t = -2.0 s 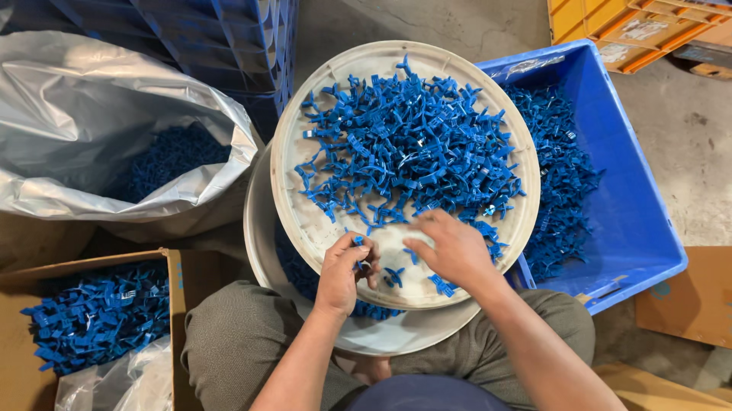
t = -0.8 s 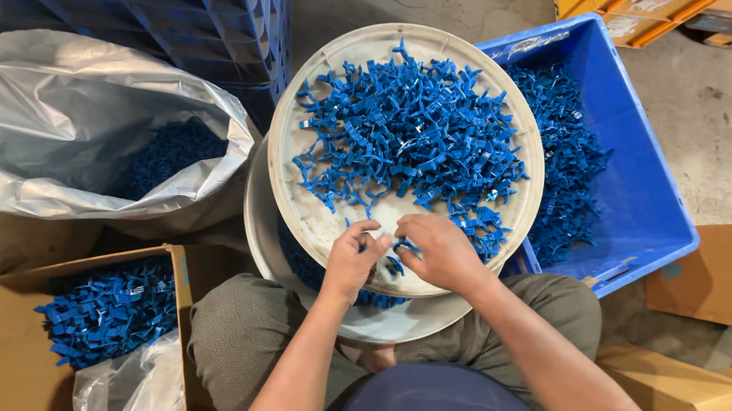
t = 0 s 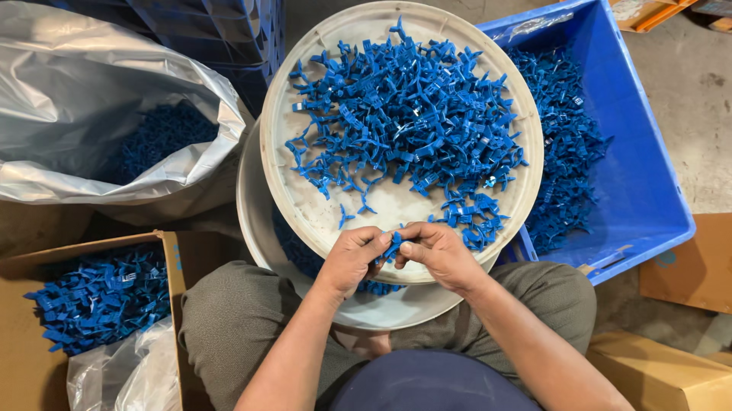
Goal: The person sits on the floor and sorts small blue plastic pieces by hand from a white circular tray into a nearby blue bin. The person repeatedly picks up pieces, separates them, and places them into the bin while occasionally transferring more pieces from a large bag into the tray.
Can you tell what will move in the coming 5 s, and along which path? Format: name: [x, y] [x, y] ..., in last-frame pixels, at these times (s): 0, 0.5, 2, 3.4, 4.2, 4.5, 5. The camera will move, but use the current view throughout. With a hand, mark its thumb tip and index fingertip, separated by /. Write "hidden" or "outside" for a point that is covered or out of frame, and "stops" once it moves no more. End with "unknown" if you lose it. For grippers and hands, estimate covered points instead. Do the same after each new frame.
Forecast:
handful of blue plastic pieces: [387, 250] [341, 231] [378, 242] [339, 233] [350, 233] [355, 244] [377, 237]
left hand: [386, 234]/[387, 254] [339, 214]/[339, 210] [396, 231]/[393, 237] [352, 215]/[348, 209] [376, 228]/[361, 207] [381, 244]/[361, 217] [392, 251]/[391, 226]
right hand: [405, 248]/[395, 242] [411, 235]/[415, 216] [403, 253]/[400, 244] [384, 229]/[394, 227] [412, 217]/[414, 214] [411, 230]/[420, 230] [406, 240]/[418, 243]

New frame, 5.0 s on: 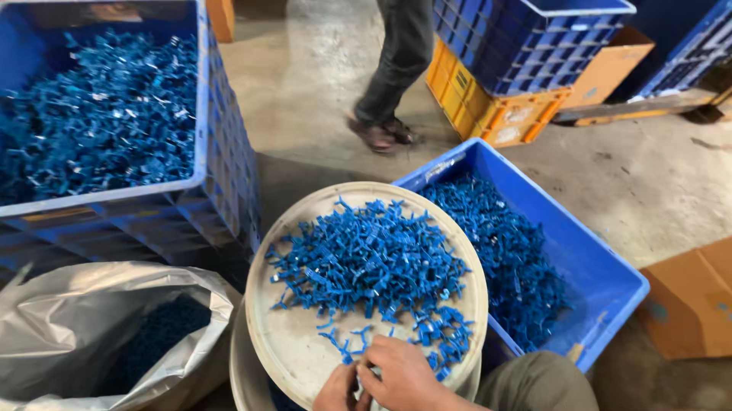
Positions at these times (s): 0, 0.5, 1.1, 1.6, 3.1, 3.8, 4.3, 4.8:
handful of blue plastic pieces: [352, 377] [345, 379] [318, 391] [323, 392] [315, 386] [365, 394] [333, 385] [307, 389]
left hand: [371, 386]/[362, 361] [356, 376]/[356, 372] [322, 370]/[317, 375] [332, 369]/[334, 366] [319, 363]/[317, 366] [379, 401]/[374, 398] [347, 369]/[348, 378] [306, 365]/[304, 361]
right hand: [360, 372]/[373, 371] [367, 371]/[372, 367] [361, 366]/[359, 356] [358, 378]/[357, 375] [342, 358]/[345, 351] [382, 376]/[374, 359] [385, 345]/[393, 348] [381, 341]/[376, 337]

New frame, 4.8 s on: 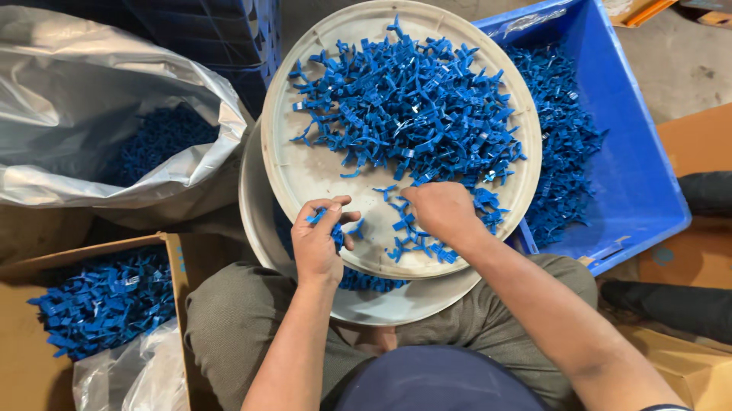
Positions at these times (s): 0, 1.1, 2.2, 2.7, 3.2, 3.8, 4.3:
handful of blue plastic pieces: [332, 228] [346, 233] hidden hidden hidden hidden hidden
small heap of blue plastic pieces: [480, 212] [480, 212] [480, 212] [480, 212] [468, 220] [407, 231] [417, 234]
left hand: [335, 206]/[334, 200] [309, 202]/[350, 203] [226, 163]/[179, 146] [324, 185]/[296, 171] [351, 199]/[329, 182] [384, 243]/[377, 208] [384, 243]/[375, 206]
right hand: [414, 206]/[409, 200] [387, 239]/[381, 218] [404, 238]/[400, 217] [372, 284]/[363, 270] [436, 230]/[449, 204] [400, 248]/[408, 212] [422, 245]/[425, 214]

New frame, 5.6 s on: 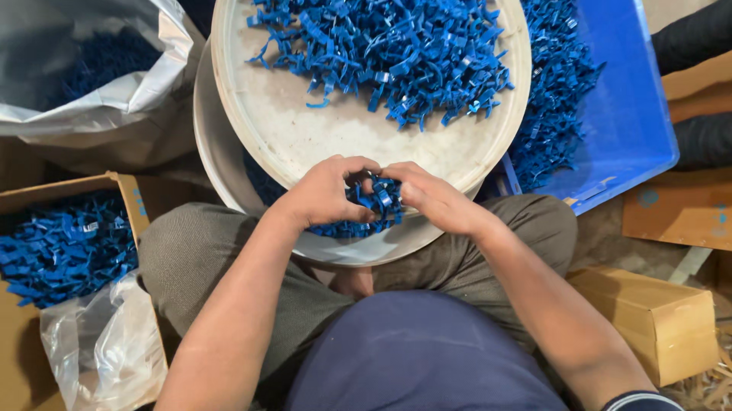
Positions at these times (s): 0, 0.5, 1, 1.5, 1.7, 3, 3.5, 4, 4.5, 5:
small heap of blue plastic pieces: [379, 200] [378, 205] [384, 199] [379, 205] [378, 226] hidden hidden hidden hidden hidden
left hand: [368, 223]/[378, 178] [352, 239]/[362, 223] [367, 240]/[368, 164] [366, 237]/[375, 180] [362, 245]/[377, 201] [324, 204]/[328, 176] [338, 219]/[330, 196] [357, 238]/[352, 223] [379, 208]/[363, 185] [363, 172]/[350, 142]
right hand: [404, 191]/[382, 176] [400, 262]/[384, 245] [397, 237]/[396, 152] [394, 223]/[389, 185] [395, 238]/[382, 217] [420, 187]/[430, 156] [402, 149]/[436, 91] [379, 107]/[433, 47] [388, 132]/[423, 81] [487, 110]/[484, 72]

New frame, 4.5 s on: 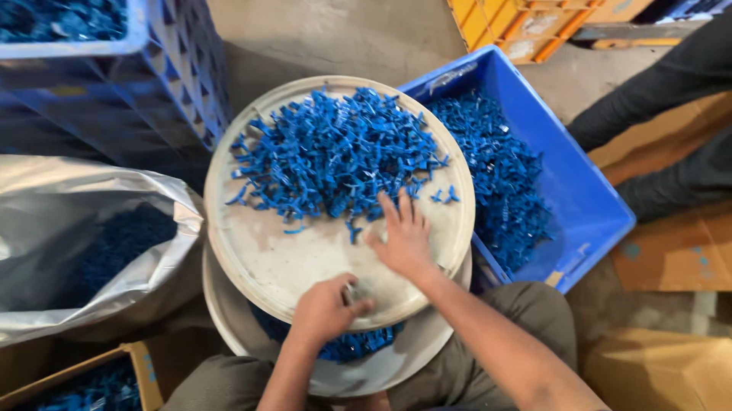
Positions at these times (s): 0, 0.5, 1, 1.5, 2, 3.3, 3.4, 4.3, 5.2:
handful of blue plastic pieces: hidden hidden hidden [339, 263] [338, 266] [338, 295] [338, 292] [354, 288] [358, 290]
left hand: [369, 305]/[353, 287] [349, 277]/[333, 255] [351, 281]/[337, 263] [340, 273]/[335, 261] [345, 275]/[339, 264] [336, 257]/[342, 267] [336, 252]/[343, 270] [362, 279]/[357, 284] [371, 285]/[369, 298]
right hand: [364, 237]/[381, 194] [439, 202]/[427, 176] [403, 250]/[403, 242] [421, 246]/[429, 234] [392, 239]/[395, 231] [395, 272]/[395, 263] [372, 281]/[369, 262] [375, 292]/[389, 291] [372, 302]/[379, 294]

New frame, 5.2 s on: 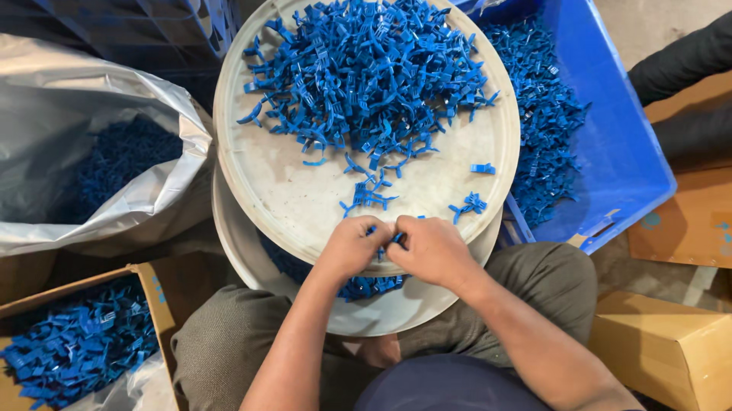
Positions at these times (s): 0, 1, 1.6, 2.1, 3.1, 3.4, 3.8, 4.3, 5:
handful of blue plastic pieces: [374, 233] [354, 211] hidden hidden [346, 223] [336, 215] [366, 212] [348, 214] [340, 213]
left hand: [389, 229]/[384, 242] [379, 210]/[372, 210] [344, 197]/[349, 208] [365, 205]/[366, 211] [344, 199]/[344, 202] [356, 200]/[343, 201] [383, 218]/[379, 215] [351, 201]/[353, 195] [348, 191]/[347, 195]
right hand: [391, 247]/[398, 240] [395, 209]/[395, 198] [402, 230]/[405, 231] [385, 205]/[395, 201] [364, 171]/[368, 171] [369, 187]/[382, 186] [378, 200]/[382, 206] [389, 219]/[389, 198] [390, 252]/[388, 240]

